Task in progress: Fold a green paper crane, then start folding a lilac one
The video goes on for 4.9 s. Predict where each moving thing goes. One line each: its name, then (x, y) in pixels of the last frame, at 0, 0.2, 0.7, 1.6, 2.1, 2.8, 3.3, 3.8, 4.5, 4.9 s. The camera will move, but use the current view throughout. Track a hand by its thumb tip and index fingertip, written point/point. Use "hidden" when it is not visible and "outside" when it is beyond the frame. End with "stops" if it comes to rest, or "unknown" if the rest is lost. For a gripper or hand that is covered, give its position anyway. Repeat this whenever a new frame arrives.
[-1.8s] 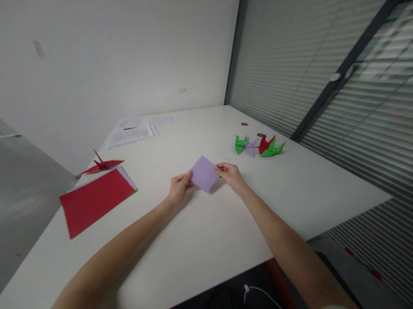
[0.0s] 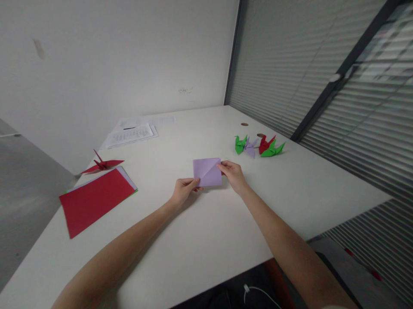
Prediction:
lilac origami paper: (207, 173) (209, 173) (210, 173) (204, 167) (202, 173) (203, 173) (200, 168) stops
left hand: (201, 179)/(202, 185) (202, 180)/(204, 187) (203, 182)/(204, 189) (201, 179)/(200, 181) (195, 175)/(197, 181) (194, 175)/(197, 177) (200, 180)/(200, 182) (200, 180)/(199, 184) (205, 184)/(202, 187) (205, 184)/(202, 187)
right hand: (216, 165)/(217, 167) (217, 164)/(218, 167) (217, 164)/(218, 167) (211, 174)/(211, 173) (209, 176)/(210, 177) (210, 176)/(211, 177) (209, 175)/(212, 178) (208, 174)/(210, 179) (209, 173)/(212, 183) (212, 170)/(212, 181)

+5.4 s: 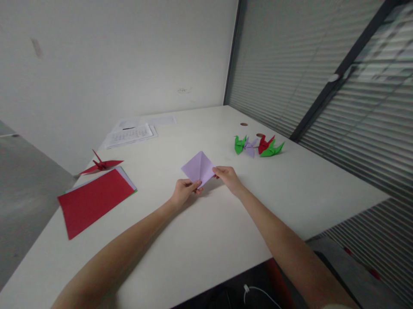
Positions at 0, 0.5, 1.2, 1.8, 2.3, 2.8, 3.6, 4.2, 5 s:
lilac origami paper: (199, 168) (198, 173) (205, 187) (204, 185) (202, 174) (201, 177) (206, 187) (206, 187) (207, 182)
left hand: (202, 182)/(201, 189) (200, 181)/(200, 183) (204, 187)/(203, 187) (204, 186)/(203, 185) (186, 170)/(193, 172) (192, 174)/(192, 177) (198, 178)/(198, 182) (198, 178)/(198, 183) (199, 179)/(199, 179)
right hand: (212, 168)/(214, 178) (207, 176)/(207, 180) (207, 177)/(208, 179) (208, 175)/(209, 177) (214, 178)/(212, 180) (213, 178)/(211, 182) (210, 173)/(209, 171) (210, 173)/(210, 172) (213, 169)/(213, 167)

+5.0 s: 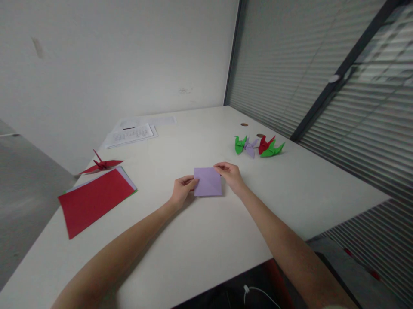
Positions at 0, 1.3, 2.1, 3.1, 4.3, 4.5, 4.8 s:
left hand: (199, 179)/(199, 179) (196, 176)/(195, 173) (193, 175)/(192, 172) (207, 196)/(209, 196) (210, 203)/(212, 196) (210, 204)/(211, 201) (209, 205)/(210, 204)
right hand: (214, 169)/(213, 167) (211, 175)/(209, 174) (209, 177)/(208, 177) (218, 188)/(217, 188) (215, 177)/(216, 180) stops

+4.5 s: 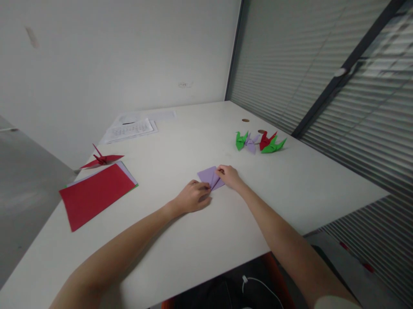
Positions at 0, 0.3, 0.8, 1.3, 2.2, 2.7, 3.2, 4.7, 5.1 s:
left hand: (210, 199)/(211, 196) (209, 200)/(210, 199) (206, 197)/(210, 197) (206, 197)/(209, 197) (207, 198)/(215, 195) (203, 192)/(215, 187) (206, 194)/(213, 193) stops

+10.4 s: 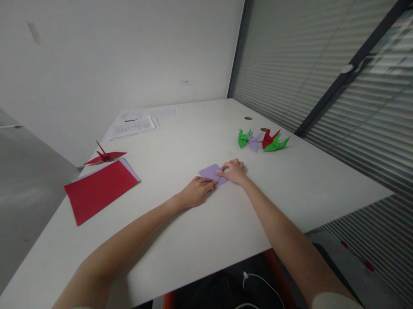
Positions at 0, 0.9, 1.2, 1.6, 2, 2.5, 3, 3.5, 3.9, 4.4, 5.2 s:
left hand: (210, 190)/(219, 185) (209, 192)/(215, 191) (215, 195)/(215, 184) (216, 194)/(210, 186) (212, 191)/(211, 185) (212, 191)/(211, 184) (211, 190)/(211, 184) (209, 187)/(209, 186) (208, 188)/(209, 186) (207, 189)/(210, 182) (208, 189)/(209, 181)
right hand: (216, 173)/(222, 171) (225, 166)/(226, 165) (214, 172)/(210, 169) (216, 172)/(216, 168) (216, 174)/(218, 170) (216, 172)/(214, 172) (212, 178)/(209, 181) (212, 181)/(205, 182) stops

